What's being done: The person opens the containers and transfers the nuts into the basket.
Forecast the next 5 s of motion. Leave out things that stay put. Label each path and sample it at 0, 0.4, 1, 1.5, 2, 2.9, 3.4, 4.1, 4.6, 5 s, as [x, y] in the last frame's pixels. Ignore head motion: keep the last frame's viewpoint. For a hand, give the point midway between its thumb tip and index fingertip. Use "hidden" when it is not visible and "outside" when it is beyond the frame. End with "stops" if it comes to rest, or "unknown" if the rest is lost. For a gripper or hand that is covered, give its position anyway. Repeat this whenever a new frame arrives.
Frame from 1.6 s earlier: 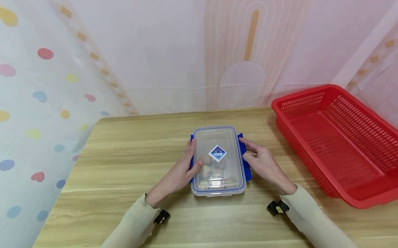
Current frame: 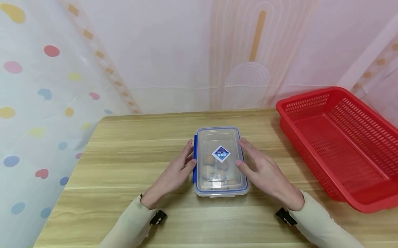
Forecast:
left hand: [185, 148] [183, 149] [185, 150] [187, 152] [187, 152] [184, 152] [183, 152] [186, 150] [189, 152] [191, 155]

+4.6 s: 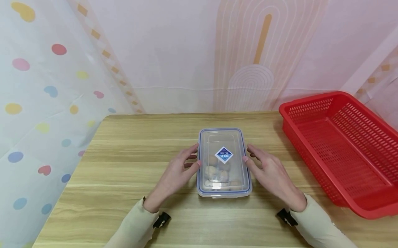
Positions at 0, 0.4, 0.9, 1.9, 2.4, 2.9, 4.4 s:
clear plastic lid with blue seal: [223, 161] [223, 161] [223, 160] [224, 157] [226, 151] [227, 145] [225, 145]
right hand: [236, 150] [234, 154] [234, 155] [238, 154] [243, 149] [245, 146] [245, 151]

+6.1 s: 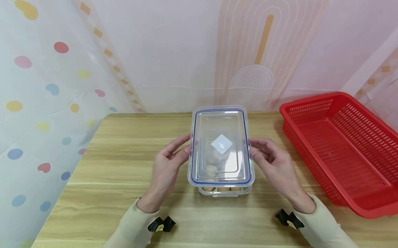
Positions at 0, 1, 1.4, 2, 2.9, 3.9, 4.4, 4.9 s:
clear plastic lid with blue seal: [221, 145] [190, 152] [176, 155] [157, 160] [145, 166] [147, 170] stops
left hand: [181, 142] [153, 149] [139, 151] [124, 153] [116, 158] [119, 162] [117, 162] [119, 155]
right hand: [239, 147] [207, 150] [192, 155] [173, 161] [157, 165] [159, 170] [157, 173] [160, 176]

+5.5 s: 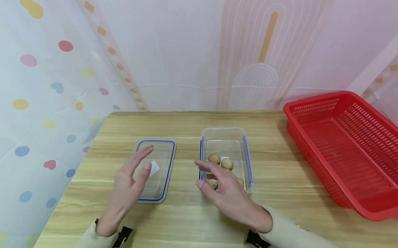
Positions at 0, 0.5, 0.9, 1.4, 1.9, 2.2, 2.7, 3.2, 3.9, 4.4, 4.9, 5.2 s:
light brown walnut: [214, 158] [214, 158] [214, 158] [214, 158] [214, 158] [214, 158] [214, 158] [214, 159] [215, 158] [219, 158] [226, 161] [230, 160]
left hand: [144, 155] [171, 159] [187, 160] [196, 164] [197, 160] unknown
right hand: [187, 171] [208, 164] [214, 156] [212, 156] [208, 154] [205, 154] [205, 157] [204, 159] [204, 157] [209, 158] [215, 161] [222, 160]

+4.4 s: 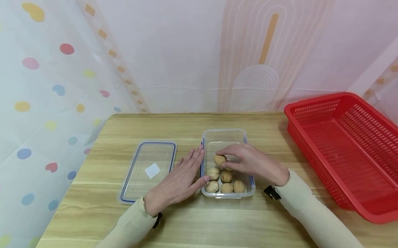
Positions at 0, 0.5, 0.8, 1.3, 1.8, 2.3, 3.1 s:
light brown walnut: [220, 160] [226, 162] [231, 161] [249, 160] [274, 156] [306, 142] [328, 122]
right hand: [210, 160] [216, 162] [223, 161] [240, 160] [265, 159] [296, 145] [318, 121]

